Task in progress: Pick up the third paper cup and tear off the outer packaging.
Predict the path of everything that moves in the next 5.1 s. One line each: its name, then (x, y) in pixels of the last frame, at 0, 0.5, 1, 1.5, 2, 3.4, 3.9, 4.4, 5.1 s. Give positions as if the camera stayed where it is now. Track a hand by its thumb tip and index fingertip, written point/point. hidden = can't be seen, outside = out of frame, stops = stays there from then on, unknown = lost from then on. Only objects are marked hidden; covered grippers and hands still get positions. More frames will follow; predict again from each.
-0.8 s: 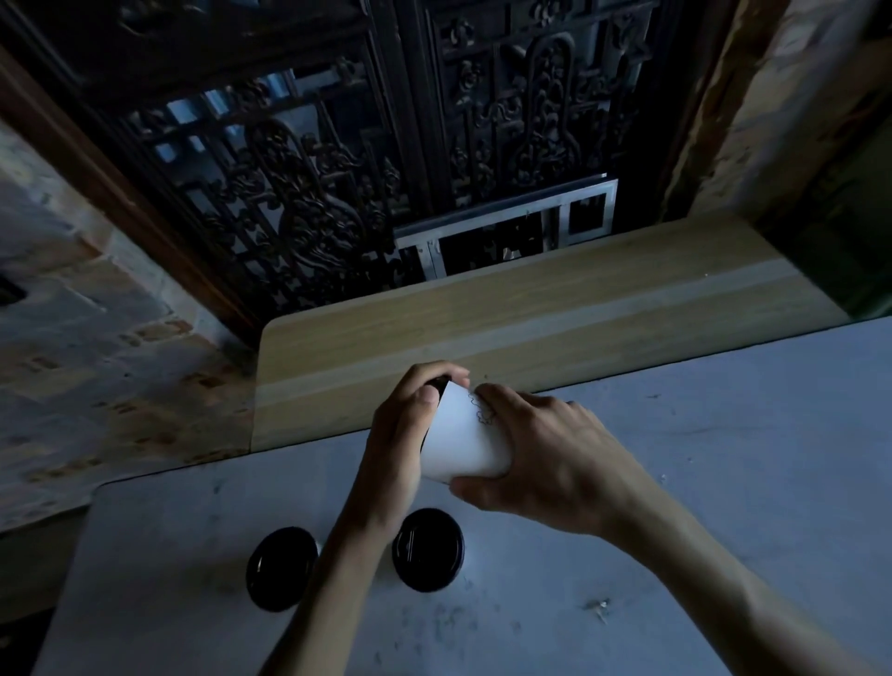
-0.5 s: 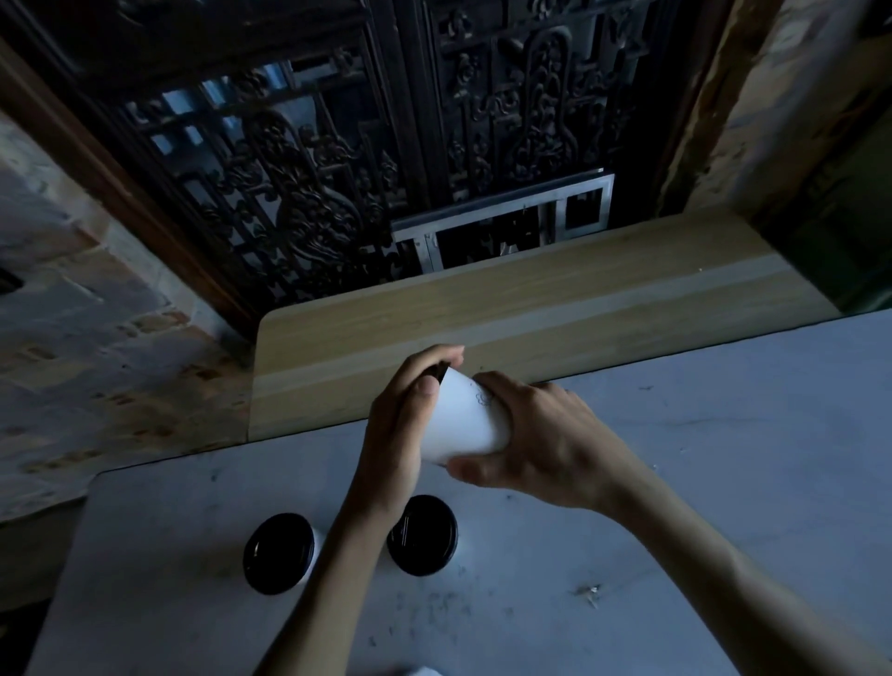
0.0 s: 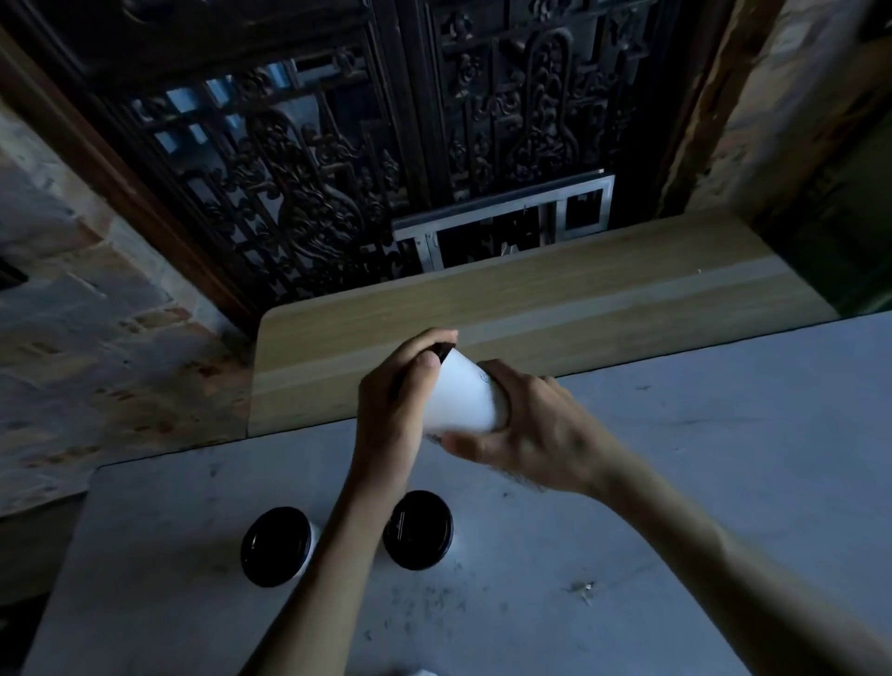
white printed paper cup with black lid: (468, 403) (478, 407) (478, 409) (485, 425) (486, 423) (476, 415) (482, 418) (501, 415) (525, 332)
left hand: (431, 355)/(456, 333) (441, 356)/(468, 339) (455, 344)/(474, 330) (434, 339)/(461, 335) (420, 331)/(470, 339) (419, 314)/(435, 356) (424, 309)/(460, 343) (441, 345)/(468, 326) (475, 350)/(543, 357)
right hand: (441, 443)/(466, 384) (463, 452)/(472, 369) (460, 445)/(479, 347) (470, 417)/(465, 400) (483, 418)/(458, 398) (465, 432)/(483, 361) (480, 421)/(461, 388) (514, 388)/(483, 356) (510, 307)/(498, 272)

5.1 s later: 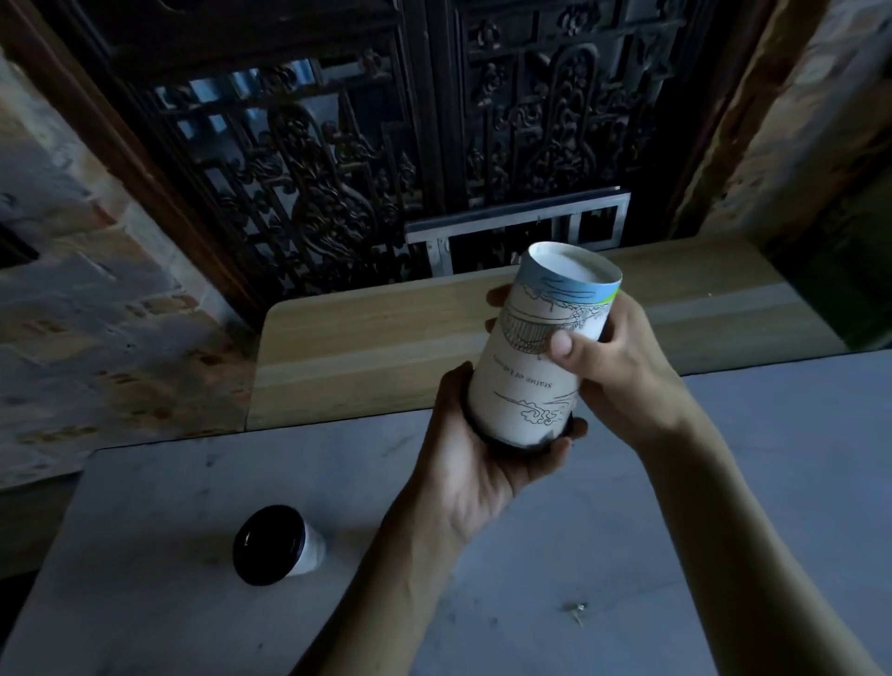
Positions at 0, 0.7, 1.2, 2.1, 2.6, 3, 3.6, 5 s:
white printed paper cup with black lid: (541, 348) (536, 351) (537, 345) (543, 348) (544, 343) (545, 346) (550, 351) (540, 434)
left hand: (488, 362)/(556, 374) (468, 356)/(545, 380) (453, 353)/(502, 361) (468, 363)/(499, 355) (470, 354)/(539, 367) (466, 359)/(549, 379) (487, 356)/(554, 372) (503, 414)/(510, 406)
right hand: (533, 325)/(517, 286) (547, 295)/(515, 261) (554, 274)/(524, 302) (545, 291)/(527, 304) (531, 310)/(523, 311) (543, 309)/(524, 300) (544, 311)/(538, 293) (584, 421)/(550, 403)

